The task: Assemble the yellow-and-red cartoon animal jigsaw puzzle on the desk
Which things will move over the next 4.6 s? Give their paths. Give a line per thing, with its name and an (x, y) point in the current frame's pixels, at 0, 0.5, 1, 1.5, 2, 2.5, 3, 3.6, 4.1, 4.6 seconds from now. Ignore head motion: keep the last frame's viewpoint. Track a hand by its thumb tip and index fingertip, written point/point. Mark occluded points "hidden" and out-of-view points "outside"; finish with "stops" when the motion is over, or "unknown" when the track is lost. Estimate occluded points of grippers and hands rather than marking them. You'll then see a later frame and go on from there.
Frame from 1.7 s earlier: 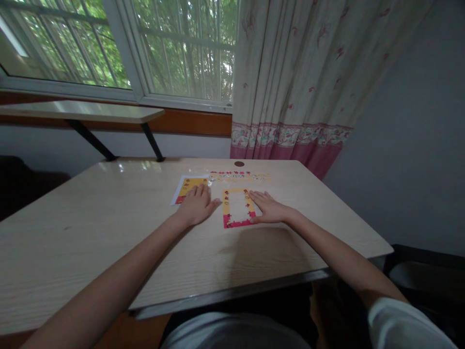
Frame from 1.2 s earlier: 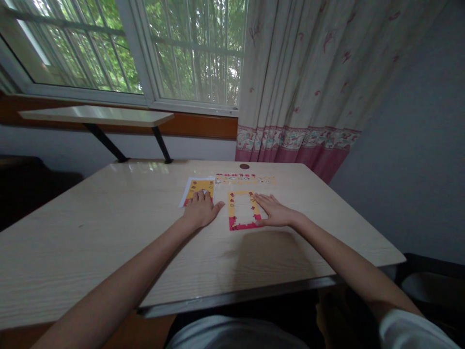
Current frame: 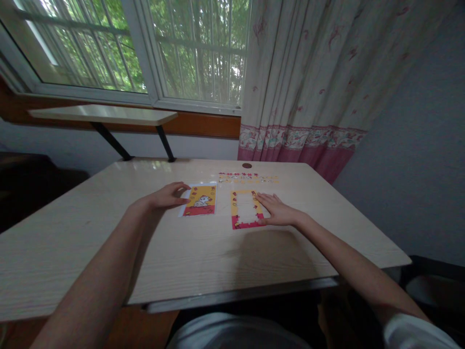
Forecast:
left hand: (188, 200)/(191, 190) (188, 201)/(190, 189) (188, 195)/(189, 189) (188, 195)/(189, 189) (188, 195)/(188, 189) (188, 196)/(188, 188) (220, 203)/(227, 199) (225, 211)/(234, 204) stops

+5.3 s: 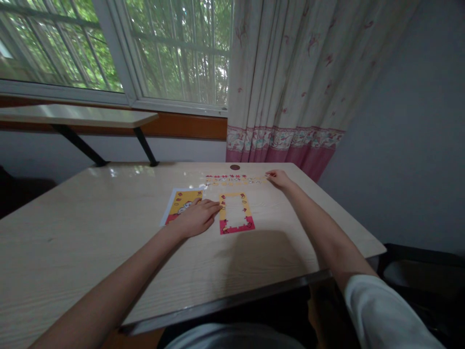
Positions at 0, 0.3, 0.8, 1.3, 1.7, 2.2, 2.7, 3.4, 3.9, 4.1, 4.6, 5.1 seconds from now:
small yellow jigsaw piece: (265, 176) (265, 178) (232, 196) (228, 203) (229, 203) (230, 200) (227, 199) (227, 197) (226, 197) (226, 198) (226, 198) (228, 194)
left hand: (213, 216)/(223, 209) (213, 216)/(223, 209) (222, 209)/(226, 207) (222, 208)/(226, 209) (222, 205)/(224, 205) (217, 203)/(220, 200) (217, 200)/(221, 200) stops
right hand: (261, 174)/(261, 170) (261, 175)/(262, 171) (237, 198)/(232, 196) (231, 209)/(231, 201) (233, 207)/(233, 201) (232, 203)/(234, 199) (229, 199)/(230, 197) (228, 198)/(228, 197) (230, 199)/(227, 199) (229, 200)/(228, 196) (226, 201)/(230, 199) (230, 192)/(231, 194)

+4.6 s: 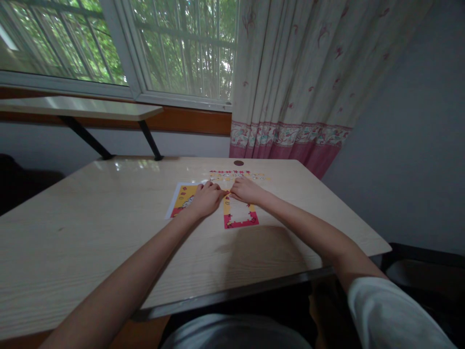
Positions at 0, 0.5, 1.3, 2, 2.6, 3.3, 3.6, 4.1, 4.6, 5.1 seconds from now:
small yellow jigsaw piece: (230, 193) (231, 189) (274, 176) (269, 175) stops
small yellow jigsaw piece: hidden hidden hidden hidden (212, 177) (212, 177) (212, 177) (213, 176) (229, 178) (231, 191)
right hand: (229, 196)/(233, 194) (233, 188)/(234, 189) (275, 177)/(274, 178) (272, 172)/(267, 172) (249, 176)/(251, 175) (239, 176)/(238, 176) (222, 175)/(219, 175) (213, 177)/(214, 175) (229, 180)/(225, 176) (231, 195)/(230, 189)

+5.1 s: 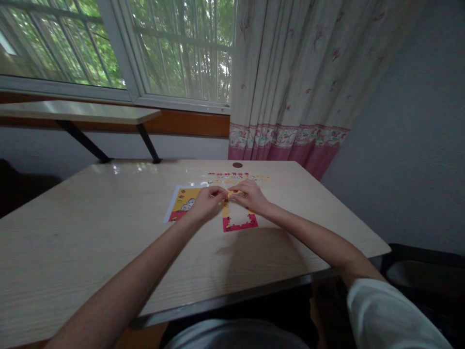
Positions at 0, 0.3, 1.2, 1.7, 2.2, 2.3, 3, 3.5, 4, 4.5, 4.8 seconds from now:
small yellow jigsaw piece: (230, 194) (238, 189) (230, 195) stops
left hand: (227, 193)/(228, 197) (222, 201)/(223, 197) (224, 202)/(224, 199) stops
right hand: (230, 197)/(229, 191) (238, 187)/(238, 182) (232, 197)/(231, 193) (230, 198)/(230, 196) (241, 193)/(237, 189) (245, 194)/(242, 188) (248, 203)/(246, 193) (249, 186)/(247, 182) (244, 182)/(243, 181) stops

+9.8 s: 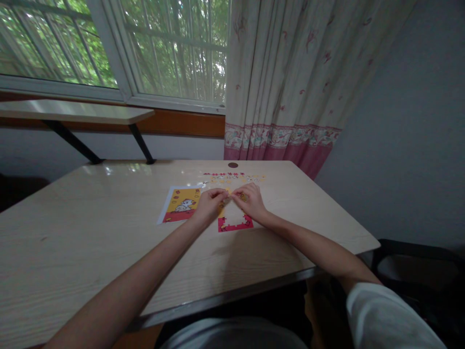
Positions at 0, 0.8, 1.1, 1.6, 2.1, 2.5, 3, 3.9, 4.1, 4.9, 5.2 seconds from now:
small yellow jigsaw piece: hidden hidden hidden hidden hidden hidden hidden (243, 182) (243, 182) (240, 189) (232, 195)
left hand: (229, 193)/(227, 196) (227, 198)/(228, 203) (218, 196)/(222, 195) (219, 200)/(226, 199) (220, 200)/(227, 198) (222, 200)/(227, 198) (219, 201)/(228, 198) (215, 197)/(219, 196) (215, 197)/(218, 198) (228, 200)/(231, 202) (231, 199)/(230, 202)
right hand: (232, 196)/(233, 195) (235, 200)/(234, 199) (241, 191)/(240, 190) (235, 193)/(236, 194) (236, 195)/(236, 195) (235, 196)/(234, 196) (237, 195)/(234, 194) (246, 180)/(243, 179) (245, 184)/(243, 184) (241, 192)/(240, 190) (234, 198)/(232, 194)

